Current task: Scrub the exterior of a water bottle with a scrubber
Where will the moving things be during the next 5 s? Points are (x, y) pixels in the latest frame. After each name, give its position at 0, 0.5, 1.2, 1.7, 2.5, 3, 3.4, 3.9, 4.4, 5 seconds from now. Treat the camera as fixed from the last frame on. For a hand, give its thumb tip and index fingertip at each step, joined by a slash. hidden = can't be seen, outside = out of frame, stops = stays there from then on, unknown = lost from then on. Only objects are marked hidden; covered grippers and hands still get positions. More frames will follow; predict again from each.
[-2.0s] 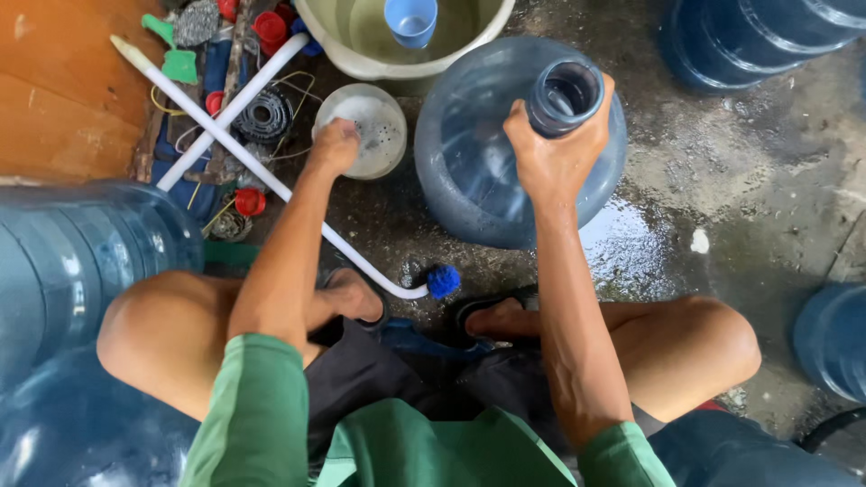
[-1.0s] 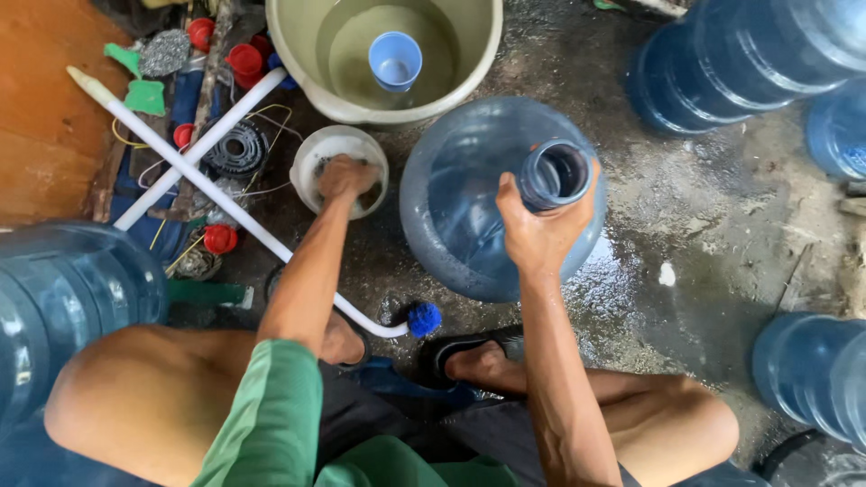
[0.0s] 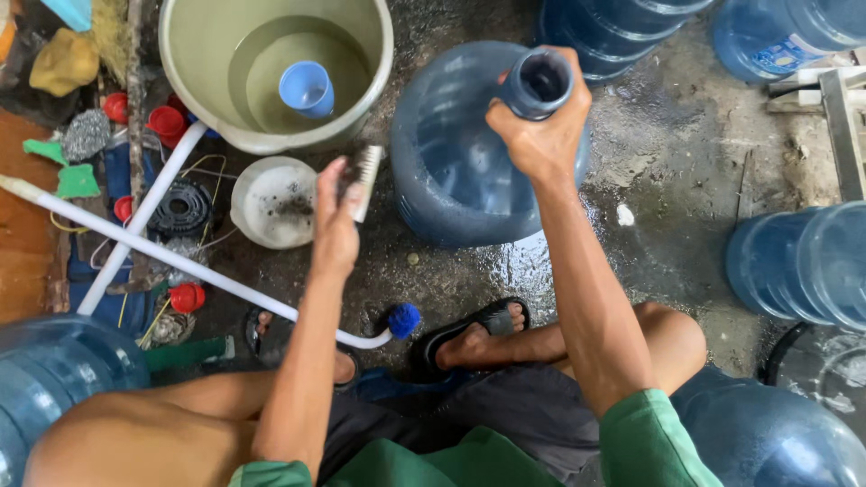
large blue water bottle: (484, 146) (489, 135) (493, 119) (482, 127) (475, 129) (476, 129) (477, 130) (475, 127) (462, 131) (462, 135)
small dark scrub brush: (360, 181) (406, 123) (464, 142) (423, 97) (487, 171) (477, 169) (477, 181) (397, 152) (406, 210) (373, 161)
left hand: (358, 188)/(344, 159) (395, 159)/(395, 117) (454, 169)/(454, 140) (413, 135)/(413, 87) (458, 187)/(479, 166) (462, 182)/(473, 166) (457, 193)/(469, 179) (395, 189)/(383, 152) (415, 234)/(395, 207) (382, 185)/(359, 159)
right hand: (498, 103)/(522, 70) (489, 101)/(514, 76) (490, 84)/(511, 74) (485, 86)/(499, 78) stops

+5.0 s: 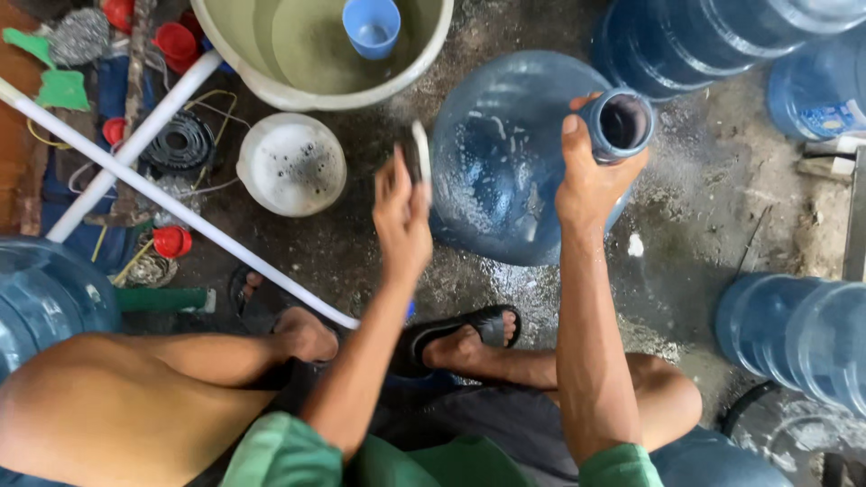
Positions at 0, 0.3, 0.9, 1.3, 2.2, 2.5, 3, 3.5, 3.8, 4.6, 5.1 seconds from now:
large blue water bottle: (528, 157) (528, 157) (531, 159) (539, 160) (544, 159) (540, 158) (540, 166) (510, 234) (487, 255) (492, 247) (503, 242)
small dark scrub brush: (415, 156) (418, 153) (502, 226) (466, 154) (427, 194) (422, 157) (471, 227) (450, 183) (433, 205) (422, 178) (499, 267)
left hand: (420, 185)/(400, 150) (425, 186)/(407, 152) (494, 224)/(502, 207) (442, 189)/(456, 150) (436, 215)/(411, 177) (425, 189)/(406, 151) (456, 257)/(468, 231) (455, 208)/(438, 151) (442, 221)/(417, 169) (423, 187)/(406, 152) (510, 289)/(508, 256)
right hand: (572, 117)/(592, 105) (573, 113)/(590, 104) (569, 113)/(588, 108) (573, 111)/(592, 108) (577, 116)/(596, 105) (574, 114)/(589, 108) (566, 115)/(592, 107) (624, 93)/(650, 93) (552, 89)/(547, 106) (562, 99)/(555, 100) (562, 103)/(556, 91)

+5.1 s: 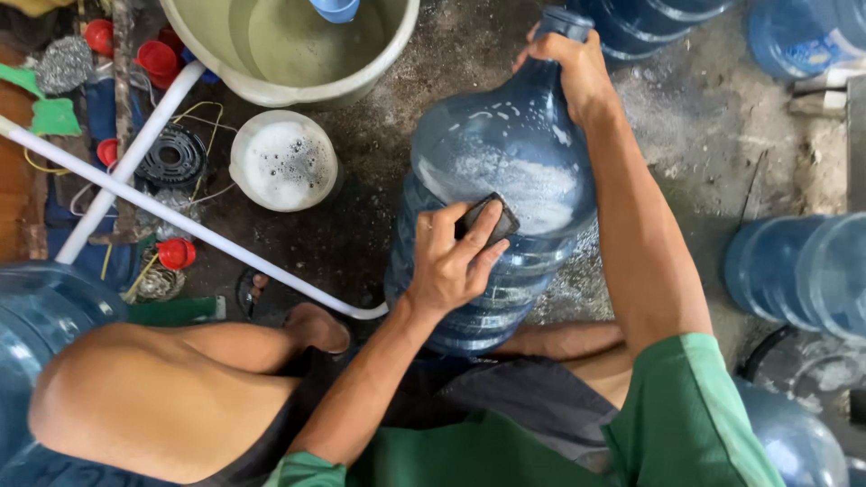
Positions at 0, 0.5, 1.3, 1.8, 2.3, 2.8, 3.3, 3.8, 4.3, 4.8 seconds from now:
large blue water bottle: (494, 203) (488, 211) (479, 220) (484, 215) (491, 212) (488, 215) (473, 229) (477, 215) (482, 216) (476, 207)
small dark scrub brush: (490, 221) (418, 119) (528, 207) (405, 125) (479, 199) (397, 128) (506, 172) (422, 110) (470, 165) (398, 112)
left hand: (504, 242)/(498, 206) (423, 124)/(408, 89) (537, 230)/(550, 188) (410, 135)/(395, 102) (493, 226)/(481, 188) (400, 137)/(387, 108) (515, 194)/(529, 153) (431, 117)/(423, 78) (476, 194)/(475, 144) (399, 117)/(384, 91)
right hand: (534, 52)/(528, 42) (524, 60)/(522, 59) (486, 61)/(482, 69) (516, 62)/(517, 47) (524, 56)/(519, 44) (524, 61)/(517, 48) (490, 65)/(484, 57) (503, 8)/(543, 15) (520, 39)/(526, 25) (520, 30)/(522, 30)

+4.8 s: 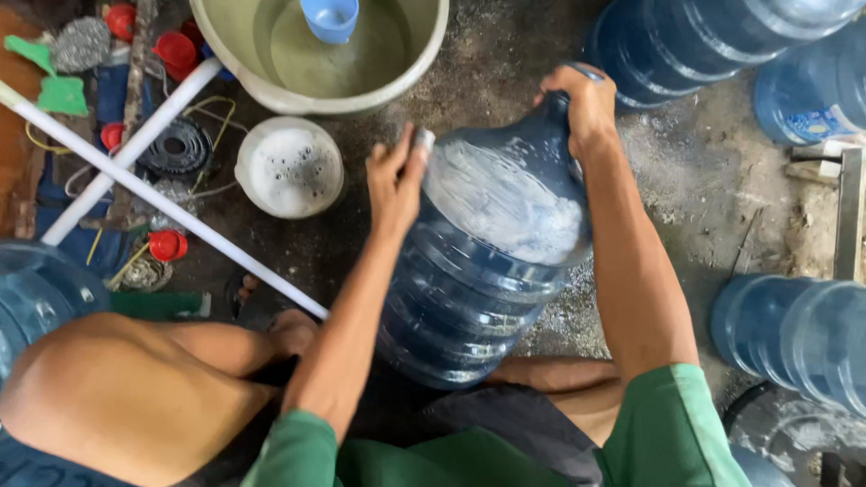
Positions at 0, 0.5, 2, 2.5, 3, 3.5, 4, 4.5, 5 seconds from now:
small dark scrub brush: (419, 146) (494, 201) (398, 158) (458, 229) (506, 261) (416, 148) (482, 176) (458, 153) (522, 254)
left hand: (420, 151)/(408, 124) (506, 226)/(507, 181) (399, 167)/(384, 139) (471, 255)/(461, 223) (513, 258)/(510, 280) (421, 149)/(416, 123) (487, 198)/(505, 175) (464, 169)/(464, 133) (532, 277)/(534, 248)
right hand: (547, 84)/(549, 83) (529, 87)/(521, 67) (532, 85)/(525, 70) (536, 90)/(523, 72) (542, 91)/(532, 74) (517, 100)/(506, 81) (514, 99)/(503, 79) (512, 69)/(548, 68) (562, 88)/(562, 88)

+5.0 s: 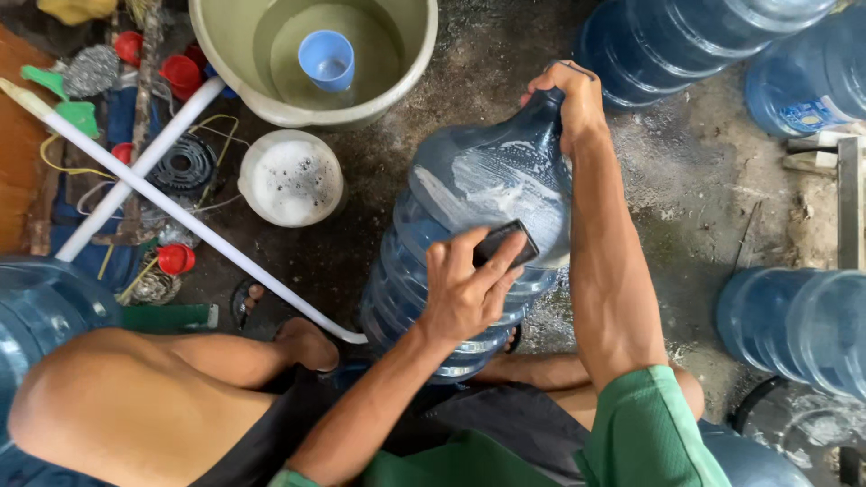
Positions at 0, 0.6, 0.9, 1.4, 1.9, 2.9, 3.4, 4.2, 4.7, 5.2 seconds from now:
large blue water bottle: (474, 241) (484, 244) (466, 252) (456, 264) (460, 256) (456, 263) (450, 261) (469, 247) (476, 250) (472, 242)
small dark scrub brush: (507, 246) (429, 171) (396, 160) (494, 205) (407, 141) (411, 149) (468, 231) (396, 186) (397, 184) (468, 231)
left hand: (519, 269)/(518, 239) (438, 195)/(422, 159) (396, 166)/(389, 137) (496, 226)/(516, 199) (408, 161)/(422, 138) (412, 167)/(427, 142) (476, 254)/(493, 236) (402, 204)/(382, 170) (395, 193)/(378, 162) (487, 251)/(482, 216)
right hand: (539, 85)/(539, 85) (525, 85)/(526, 77) (499, 91)/(501, 80) (469, 101)/(471, 85) (476, 97)/(476, 85) (467, 104)/(468, 91) (452, 103)/(450, 86) (498, 84)/(521, 70) (519, 91)/(515, 79) (516, 86)/(507, 79)

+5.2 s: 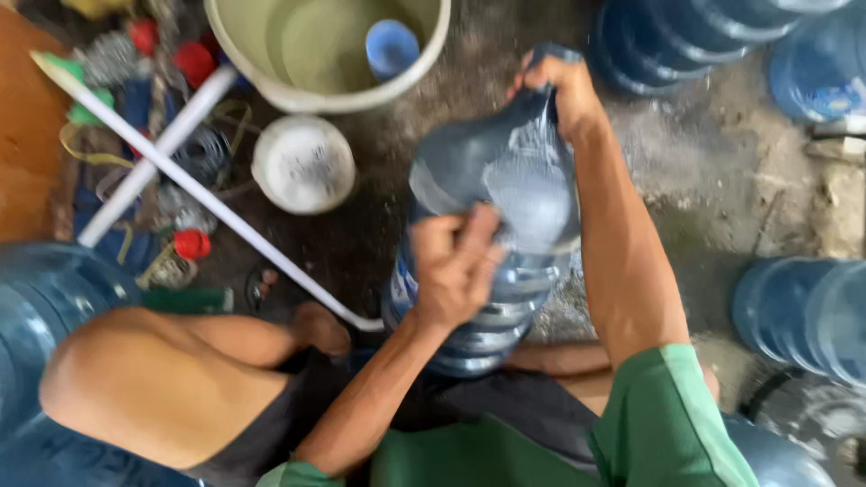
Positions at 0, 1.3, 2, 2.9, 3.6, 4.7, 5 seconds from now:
large blue water bottle: (484, 237) (478, 246) (468, 255) (464, 257) (462, 259) (483, 249) (486, 246)
small dark scrub brush: (483, 223) (403, 164) (421, 161) (499, 189) (486, 161) (416, 170) (480, 222)
left hand: (501, 244)/(498, 209) (402, 169)/(392, 134) (425, 162)/(428, 130) (496, 211)/(520, 194) (486, 189)/(506, 167) (417, 175)/(402, 141) (486, 228)/(493, 230)
right hand: (535, 80)/(526, 73) (511, 90)/(503, 83) (473, 98)/(466, 86) (453, 107)/(447, 94) (451, 72)/(447, 87) (525, 82)/(526, 75) (524, 81)/(523, 78)

